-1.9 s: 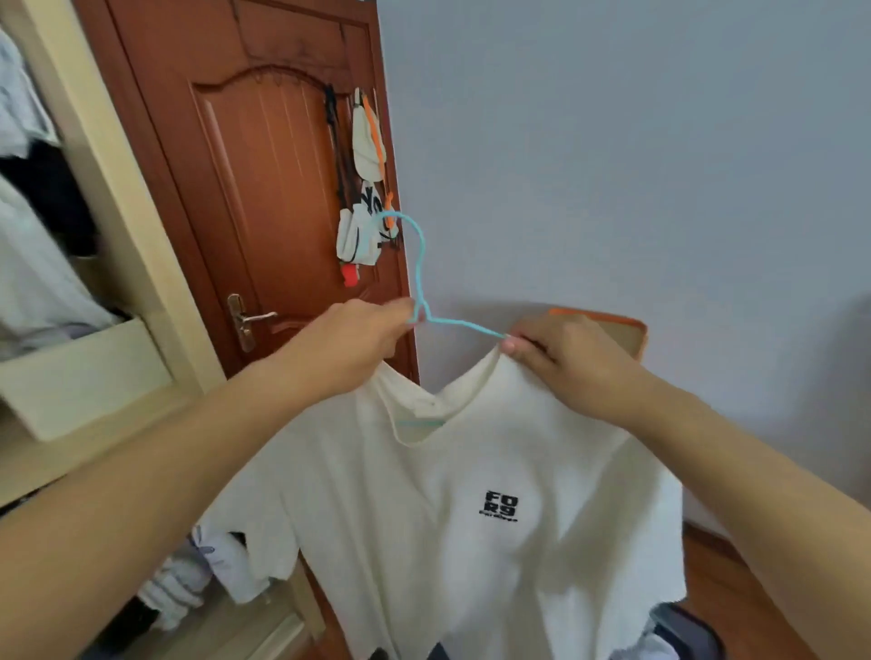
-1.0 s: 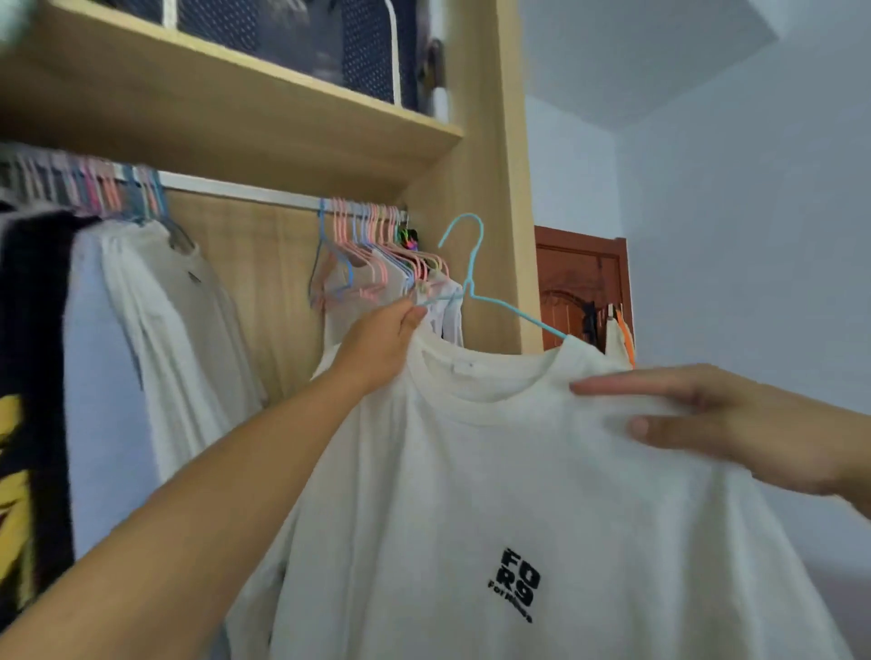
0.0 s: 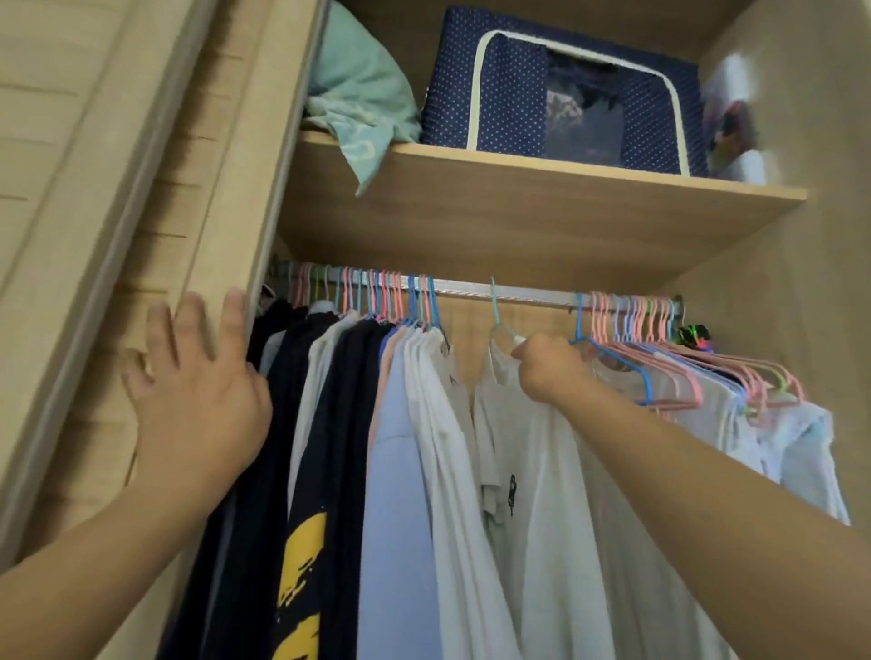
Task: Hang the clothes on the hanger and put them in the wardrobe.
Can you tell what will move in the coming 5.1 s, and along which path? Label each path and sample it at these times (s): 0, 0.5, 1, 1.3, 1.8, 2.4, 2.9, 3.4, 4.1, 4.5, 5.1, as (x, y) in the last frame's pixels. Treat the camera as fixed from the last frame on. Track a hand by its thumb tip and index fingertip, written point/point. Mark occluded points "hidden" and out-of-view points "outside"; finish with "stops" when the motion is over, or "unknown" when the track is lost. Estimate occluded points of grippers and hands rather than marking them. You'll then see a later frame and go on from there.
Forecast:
white T-shirt with black FOR9 logo: (538, 510) (486, 502) (486, 502) (486, 502) (486, 502) hidden hidden hidden hidden hidden hidden
light turquoise hanger: (497, 329) (447, 328) (447, 328) (447, 328) (447, 328) hidden hidden hidden hidden hidden hidden
blue hanger: (588, 347) (588, 347) (574, 351) (553, 315) (583, 405) hidden hidden hidden hidden hidden hidden
left hand: (244, 374)/(220, 301) (235, 375)/(219, 302) (238, 372)/(220, 301) (241, 373)/(220, 302) (461, 451)/(457, 393) unknown
right hand: (534, 365)/(520, 357) (502, 340)/(504, 341) (611, 373)/(609, 375) (613, 370)/(609, 362) (733, 472)/(720, 490) unknown

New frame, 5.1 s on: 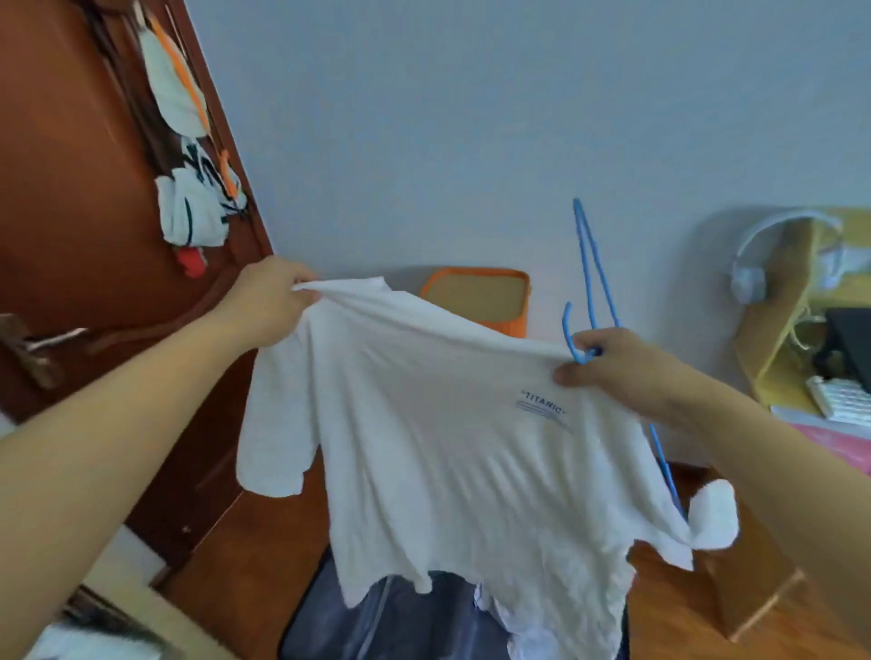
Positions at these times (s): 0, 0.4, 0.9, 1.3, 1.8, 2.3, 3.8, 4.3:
blue hanger: (608, 347) (549, 356) (410, 320) (435, 340) (608, 301) (627, 366) (671, 449) (553, 411)
white T-shirt with TITANIC print: (470, 442) (372, 475) (328, 486) (425, 563) (479, 497) (461, 448) (405, 500) (442, 519)
left hand: (314, 292)/(316, 300) (330, 294)/(357, 306) (278, 288)/(309, 300) (427, 392)/(417, 356) (401, 456)/(413, 462) (353, 337)/(360, 327) (430, 365)/(431, 373) (421, 372)/(429, 365)
right hand: (551, 375)/(577, 381) (492, 352)/(478, 319) (355, 305)/(362, 324) (412, 368)/(422, 378) (563, 303)/(558, 304) (587, 356)/(576, 361) (656, 431)/(647, 439) (546, 398)/(538, 415)

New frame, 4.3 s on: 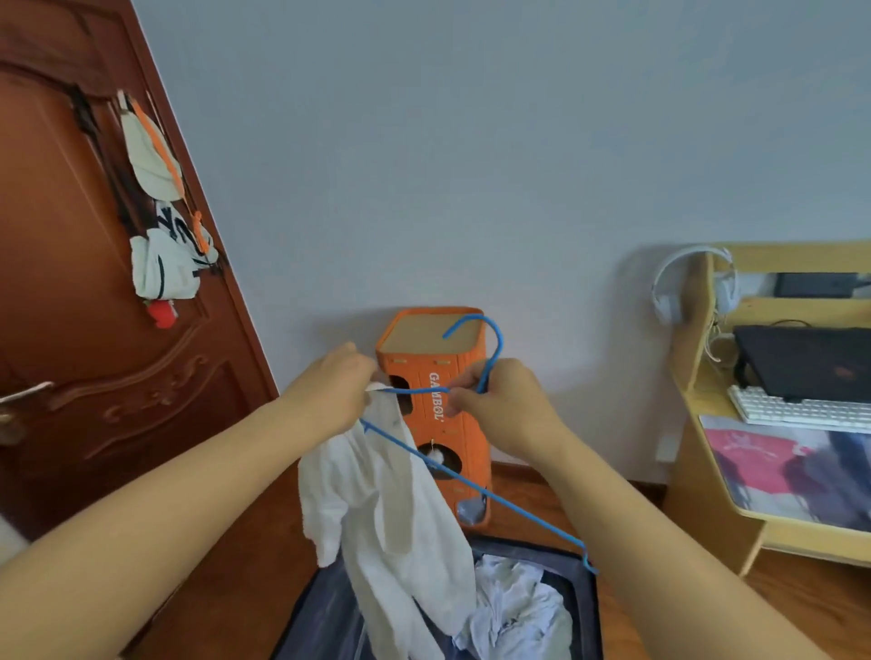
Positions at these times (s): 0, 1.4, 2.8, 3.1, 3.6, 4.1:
blue hanger: (463, 406) (372, 275) (275, 281) (81, 310) outside hidden
white T-shirt with TITANIC print: (388, 517) (337, 481) (313, 494) (241, 517) outside outside
left hand: (365, 388)/(371, 381) (322, 275)/(286, 308) outside outside outside unknown
right hand: (458, 396)/(450, 408) (452, 489)/(405, 447) (356, 289)/(391, 311) (207, 290)/(249, 318) outside unknown

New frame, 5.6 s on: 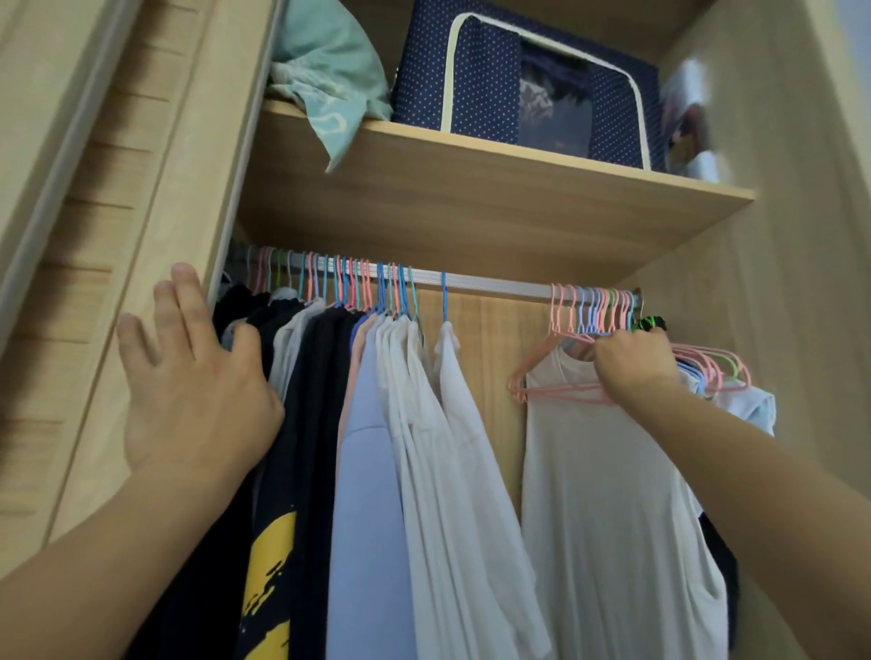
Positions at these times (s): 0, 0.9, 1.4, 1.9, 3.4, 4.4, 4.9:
pale pink hanger: (558, 343) (612, 359) hidden hidden hidden hidden hidden
left hand: (242, 378)/(215, 346) (498, 441)/(492, 380) unknown
right hand: (620, 365)/(607, 362) (769, 402)/(754, 399) unknown

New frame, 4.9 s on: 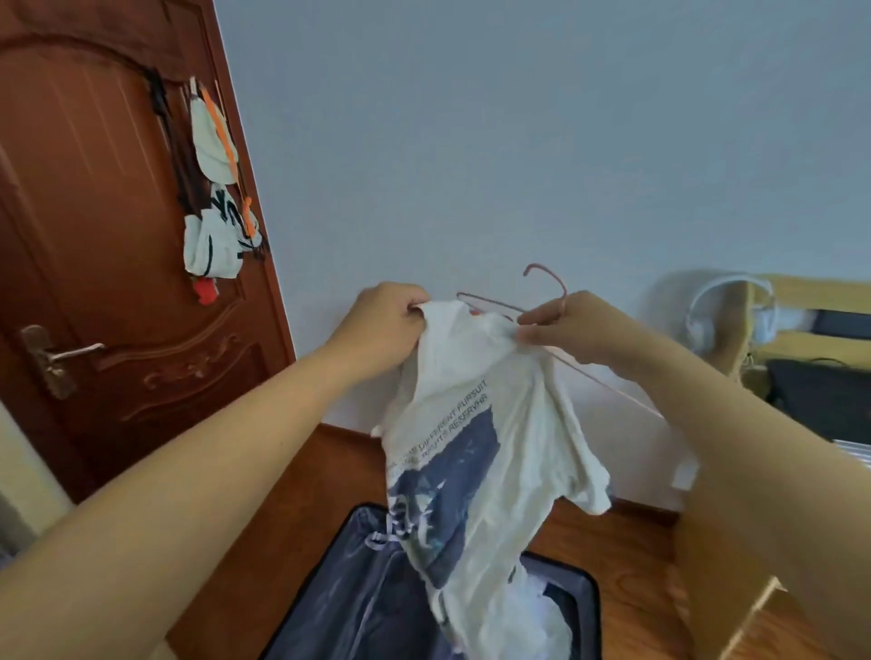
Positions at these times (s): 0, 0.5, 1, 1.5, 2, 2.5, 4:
pale pink hanger: (558, 327) (585, 378) (605, 422) (586, 322) (472, 246) (380, 299) (66, 325)
white T-shirt with blue ocean graphic: (476, 463) (424, 523) (436, 526) (473, 451) (412, 469) (404, 504) (188, 507)
left hand: (411, 317)/(412, 333) (449, 359)/(455, 352) (427, 334)/(419, 340) (513, 290)/(489, 289) (402, 247)/(372, 259) (293, 311)/(274, 330) (22, 325)/(59, 332)
right hand: (517, 328)/(520, 334) (562, 356)/(552, 342) (584, 392)/(589, 425) (570, 296)/(575, 311) (535, 500)/(511, 477) (487, 360)/(476, 341) (333, 341)/(335, 363)

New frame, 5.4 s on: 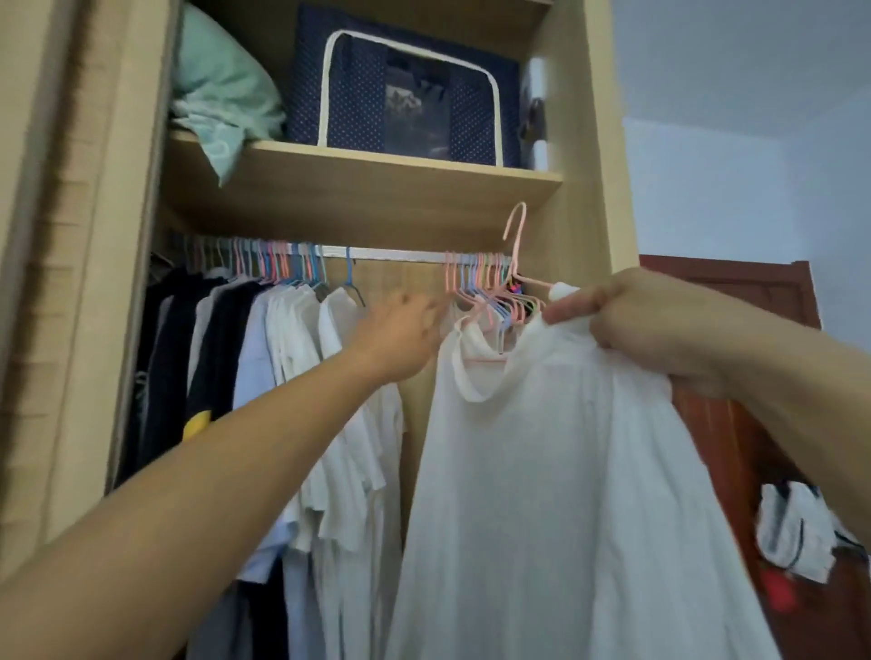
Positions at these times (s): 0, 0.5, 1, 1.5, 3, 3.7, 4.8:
pale pink hanger: (514, 280) (390, 260) (375, 287) (348, 284) hidden hidden hidden
white T-shirt with blue ocean graphic: (572, 504) (398, 405) (410, 410) (378, 421) hidden hidden hidden
left hand: (428, 324)/(433, 302) (179, 348)/(173, 314) (144, 365)/(140, 327) (135, 371)/(135, 338) outside unknown
right hand: (609, 330)/(538, 327) (400, 274)/(401, 279) (375, 299)/(373, 302) (440, 303)/(448, 289) unknown

